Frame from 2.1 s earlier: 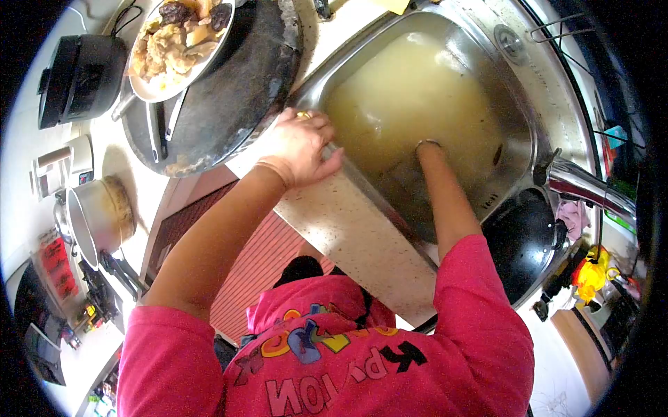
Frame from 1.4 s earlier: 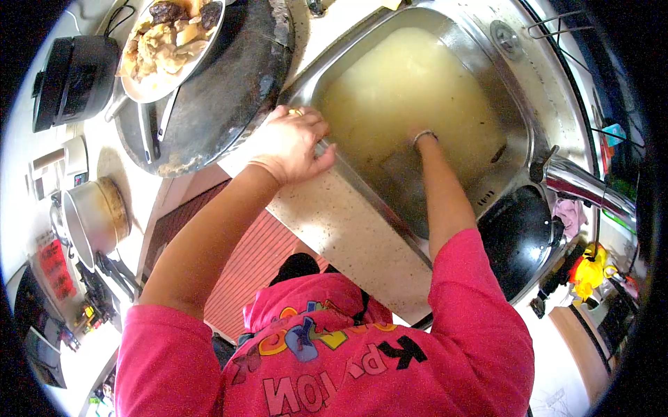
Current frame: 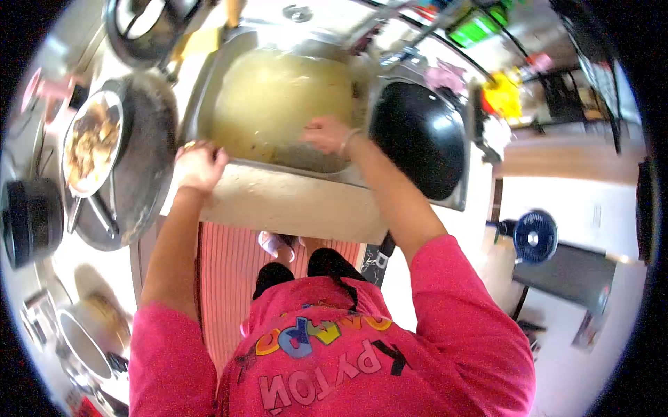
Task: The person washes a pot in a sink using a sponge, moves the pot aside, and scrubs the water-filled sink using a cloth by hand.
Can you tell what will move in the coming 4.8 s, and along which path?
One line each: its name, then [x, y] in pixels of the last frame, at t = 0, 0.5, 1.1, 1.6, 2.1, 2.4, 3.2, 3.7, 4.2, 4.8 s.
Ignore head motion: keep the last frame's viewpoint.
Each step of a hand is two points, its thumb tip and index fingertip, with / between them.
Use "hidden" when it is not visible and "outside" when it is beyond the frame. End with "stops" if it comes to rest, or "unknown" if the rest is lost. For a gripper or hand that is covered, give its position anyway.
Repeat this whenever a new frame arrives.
handful of yellowish food scraps: [312, 126] [369, 160] [484, 167] hidden hidden hidden hidden hidden hidden hidden
left hand: [222, 151]/[215, 151] [244, 160]/[238, 132] [275, 306]/[257, 291] [288, 322]/[272, 311] [300, 251]/[279, 223] [242, 188]/[211, 162] [221, 178]/[202, 152] stops
right hand: [297, 137]/[307, 139] [367, 172]/[369, 168] [483, 170]/[483, 171] [489, 157]/[489, 161] [494, 162]/[491, 156] [478, 150]/[475, 139] [271, 139]/[276, 135] [284, 133]/[290, 130] stops

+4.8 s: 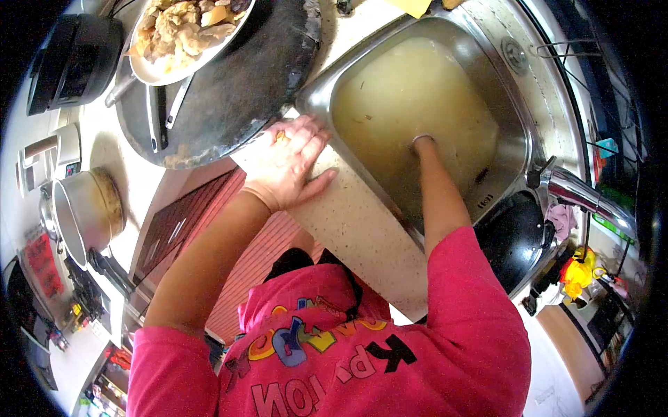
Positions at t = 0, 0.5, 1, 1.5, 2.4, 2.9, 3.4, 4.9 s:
right hand: [408, 137]/[413, 138] [409, 141]/[414, 142] [409, 139]/[414, 140] [408, 143]/[413, 144] [412, 141]/[417, 143] [414, 140]/[419, 142] [419, 138]/[423, 139] [429, 184]/[427, 174]

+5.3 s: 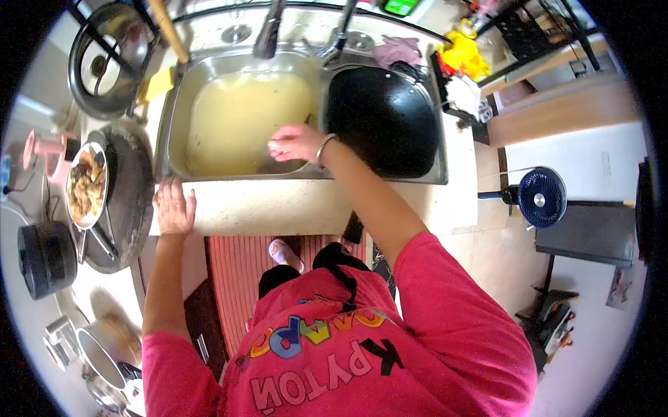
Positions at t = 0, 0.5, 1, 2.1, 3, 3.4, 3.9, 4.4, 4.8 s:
left hand: [190, 193]/[176, 178] [207, 275]/[178, 267] [238, 311]/[210, 300] [195, 187]/[175, 166] [199, 185]/[178, 168] stops
right hand: [269, 148]/[267, 148] [432, 168]/[427, 164] [468, 131]/[465, 133] [271, 157]/[264, 134] [235, 131]/[240, 126] [273, 115]/[276, 106] [273, 172]/[282, 167] [197, 178]/[203, 171] [229, 119]/[235, 113]

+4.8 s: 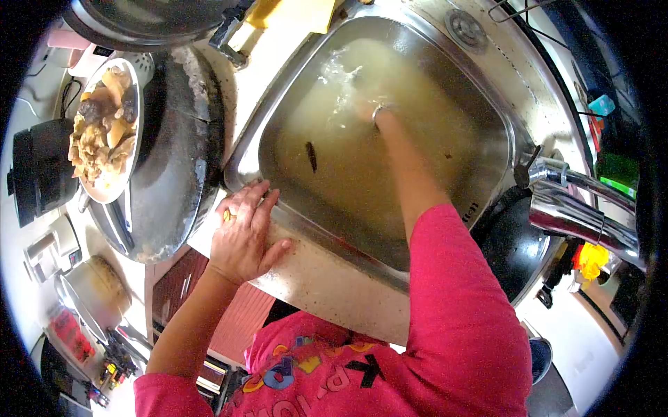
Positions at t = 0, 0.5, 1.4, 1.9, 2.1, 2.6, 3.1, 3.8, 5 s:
gray dishcloth: hidden hidden [427, 51] [382, 19] [374, 20] [269, 128] [386, 251] [325, 268] [494, 162]
left hand: [291, 242]/[272, 191] [287, 240]/[271, 194] [292, 239]/[275, 192] [292, 241]/[272, 191] [291, 242]/[272, 192] [295, 263]/[258, 185] [161, 305]/[142, 258] [208, 307]/[192, 278] [266, 255]/[253, 203]
right hand: [362, 105]/[371, 100] [422, 156]/[426, 146] [415, 74]/[430, 48] [352, 41]/[366, 10] [345, 32]/[353, 13] [262, 155]/[259, 134] [374, 258]/[372, 253] [309, 300]/[316, 273] [458, 176]/[484, 157]

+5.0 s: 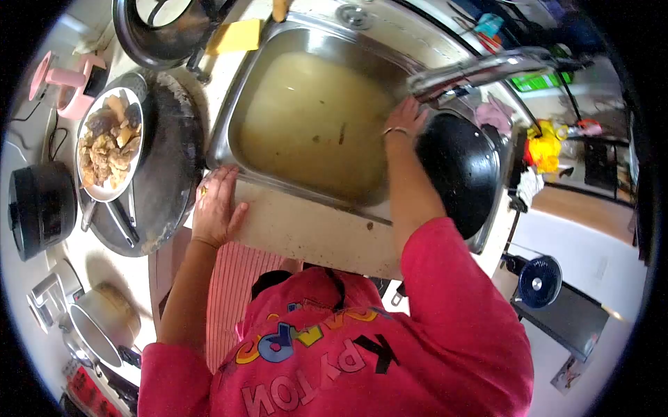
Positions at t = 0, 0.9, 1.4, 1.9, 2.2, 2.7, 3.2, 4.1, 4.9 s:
gray dishcloth: [415, 106] hidden hidden hidden [370, 161] [254, 163] [276, 77] hidden [323, 149]

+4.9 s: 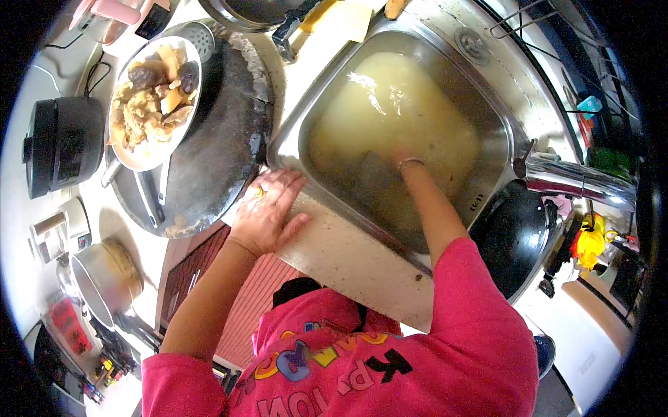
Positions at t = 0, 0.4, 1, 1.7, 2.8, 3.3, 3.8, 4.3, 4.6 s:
handful of wet food scraps: hidden hidden hidden hidden [410, 181] [441, 211] hidden hidden hidden
left hand: [305, 217]/[302, 178] [304, 216]/[301, 178] [305, 215]/[300, 179] [304, 215]/[302, 177] [304, 211]/[301, 182] [308, 225]/[305, 194] [267, 301]/[252, 286] [305, 376]/[295, 367] [305, 377]/[296, 369]
right hand: [388, 151]/[390, 147] [387, 152]/[389, 146] [390, 158]/[392, 158] [391, 154]/[392, 155] [407, 163]/[398, 178] [433, 221]/[432, 220] [532, 311]/[523, 307] [523, 261]/[519, 260] [539, 273]/[537, 269]

